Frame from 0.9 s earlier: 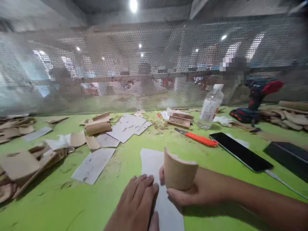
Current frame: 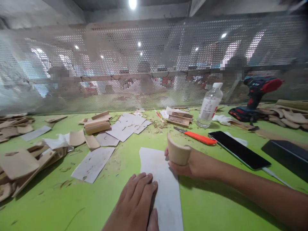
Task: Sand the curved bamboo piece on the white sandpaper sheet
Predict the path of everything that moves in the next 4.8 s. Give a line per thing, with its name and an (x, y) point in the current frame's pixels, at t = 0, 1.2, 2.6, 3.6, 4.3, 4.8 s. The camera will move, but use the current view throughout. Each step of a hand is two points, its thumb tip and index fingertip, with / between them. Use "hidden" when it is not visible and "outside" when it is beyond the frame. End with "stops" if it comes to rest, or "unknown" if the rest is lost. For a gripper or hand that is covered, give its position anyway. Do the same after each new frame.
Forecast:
curved bamboo piece: (179, 153) (180, 150) (181, 170) (181, 153) (182, 146) (180, 162)
right hand: (170, 171)/(167, 161) (169, 179)/(166, 165) (173, 189)/(166, 175) (171, 180)/(166, 166) (173, 173)/(169, 162) (175, 179)/(169, 167)

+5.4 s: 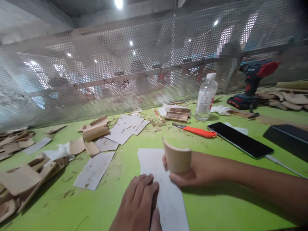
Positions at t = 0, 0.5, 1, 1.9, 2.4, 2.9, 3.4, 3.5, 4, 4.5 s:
curved bamboo piece: (177, 158) (180, 148) (175, 154) (176, 143) (177, 157) (175, 157) (173, 156) (169, 159) (149, 183) (147, 177)
left hand: (146, 207)/(159, 186) (149, 207)/(159, 185) (150, 208)/(160, 187) (155, 203)/(163, 184) (155, 202)/(162, 183) (165, 209)/(160, 183) (161, 205)/(157, 175) (162, 207)/(155, 171) (149, 194)/(139, 168) (139, 184)/(130, 168)
right hand: (173, 177)/(167, 166) (173, 178)/(167, 166) (172, 175)/(168, 166) (172, 171)/(168, 162) (173, 176)/(167, 166) unknown

